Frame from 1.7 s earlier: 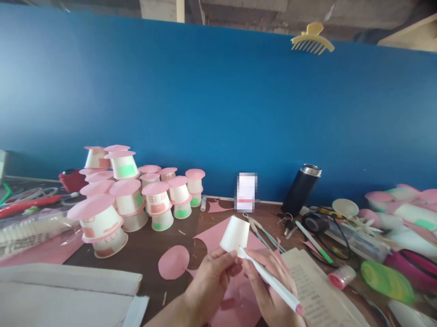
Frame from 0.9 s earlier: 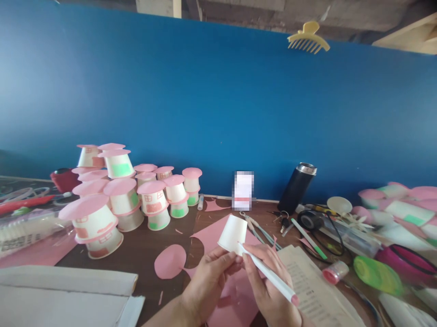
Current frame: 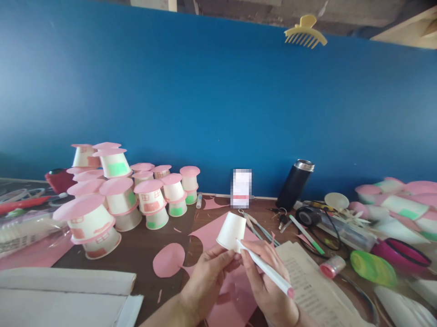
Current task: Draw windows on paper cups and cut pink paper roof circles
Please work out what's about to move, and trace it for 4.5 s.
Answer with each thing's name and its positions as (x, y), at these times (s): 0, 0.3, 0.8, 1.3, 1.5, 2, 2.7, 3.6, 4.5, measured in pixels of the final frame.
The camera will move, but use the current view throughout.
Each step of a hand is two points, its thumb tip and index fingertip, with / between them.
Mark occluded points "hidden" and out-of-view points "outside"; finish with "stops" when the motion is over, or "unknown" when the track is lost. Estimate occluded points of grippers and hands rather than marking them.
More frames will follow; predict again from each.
right hand: (246, 255)/(241, 242) (247, 253)/(241, 242) (246, 253)/(241, 242) (248, 253)/(242, 242) (248, 253)/(242, 242) (246, 252)/(241, 242) (246, 254)/(241, 244) (243, 257)/(237, 247) (242, 259)/(236, 251)

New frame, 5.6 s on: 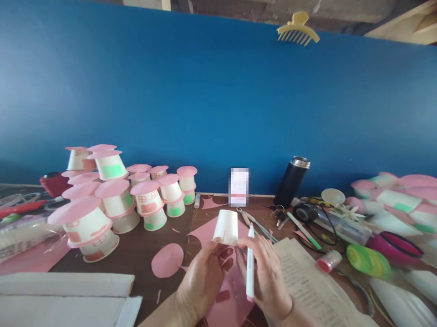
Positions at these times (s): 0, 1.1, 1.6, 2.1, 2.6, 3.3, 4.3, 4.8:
white marker with pink end: (251, 263) (244, 268) (242, 270) (261, 279) (269, 270) (264, 264) stops
left hand: (217, 238)/(220, 243) (226, 244)/(228, 245) (223, 242)/(228, 249) (227, 242)/(230, 251) (230, 244)/(232, 252) (234, 246)/(238, 255) (232, 247)/(238, 253) (235, 246)/(238, 260)
right hand: (241, 252)/(237, 243) (238, 255)/(230, 252) (237, 259)/(227, 253) (244, 253)/(238, 231) (248, 252)/(244, 242) (245, 252)/(241, 244) stops

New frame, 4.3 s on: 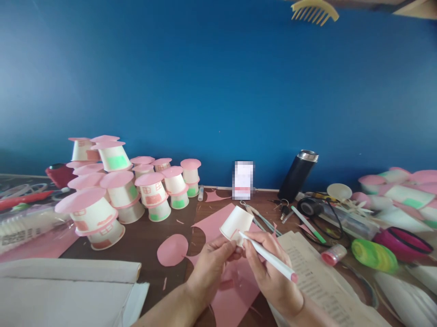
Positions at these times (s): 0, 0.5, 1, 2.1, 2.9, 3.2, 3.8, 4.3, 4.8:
left hand: (237, 239)/(243, 245) (240, 238)/(243, 251) (241, 236)/(245, 250) (237, 237)/(240, 250) (234, 238)/(237, 248) (232, 237)/(235, 247) (231, 236)/(234, 241) (231, 236)/(233, 242) (228, 234)/(229, 238)

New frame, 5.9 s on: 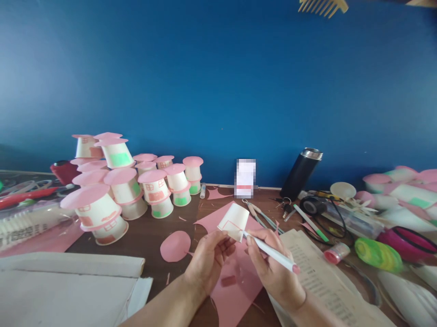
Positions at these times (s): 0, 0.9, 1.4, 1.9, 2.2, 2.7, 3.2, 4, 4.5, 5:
white paper cup: (234, 222) (234, 221) (234, 221) (233, 221) (233, 220) (231, 215) (237, 217) (229, 216) stops
white marker with pink end: (270, 252) (268, 252) (268, 253) (267, 257) (266, 258) (271, 241) (272, 238) (276, 262) (267, 258) (270, 265)
left hand: (228, 230)/(228, 233) (227, 230)/(229, 232) (227, 231)/(228, 232) (225, 230)/(226, 230) (225, 230)/(226, 230) (222, 229)/(220, 227) (237, 235)/(239, 233) (226, 230)/(227, 230) stops
right hand: (250, 239)/(248, 236) (249, 242)/(246, 239) (248, 243)/(246, 242) (246, 245)/(243, 243) (246, 248)/(243, 245) (252, 226)/(251, 225) (250, 229)/(250, 227) (259, 243)/(251, 224) (251, 244)/(246, 234) (250, 245)/(242, 232)

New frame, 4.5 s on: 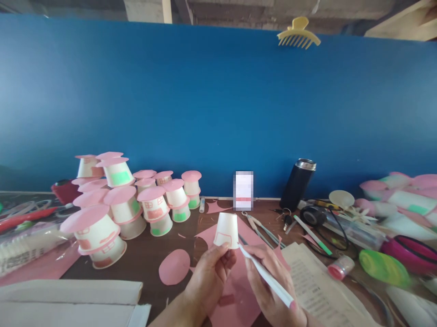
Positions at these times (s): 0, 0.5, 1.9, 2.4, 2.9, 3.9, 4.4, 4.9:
white paper cup: (227, 231) (227, 231) (234, 234) stops
white marker with pink end: (268, 277) (271, 285) (267, 272) (268, 273) (270, 270) stops
left hand: (227, 244)/(225, 246) (227, 245)/(229, 247) (232, 245)/(237, 254) stops

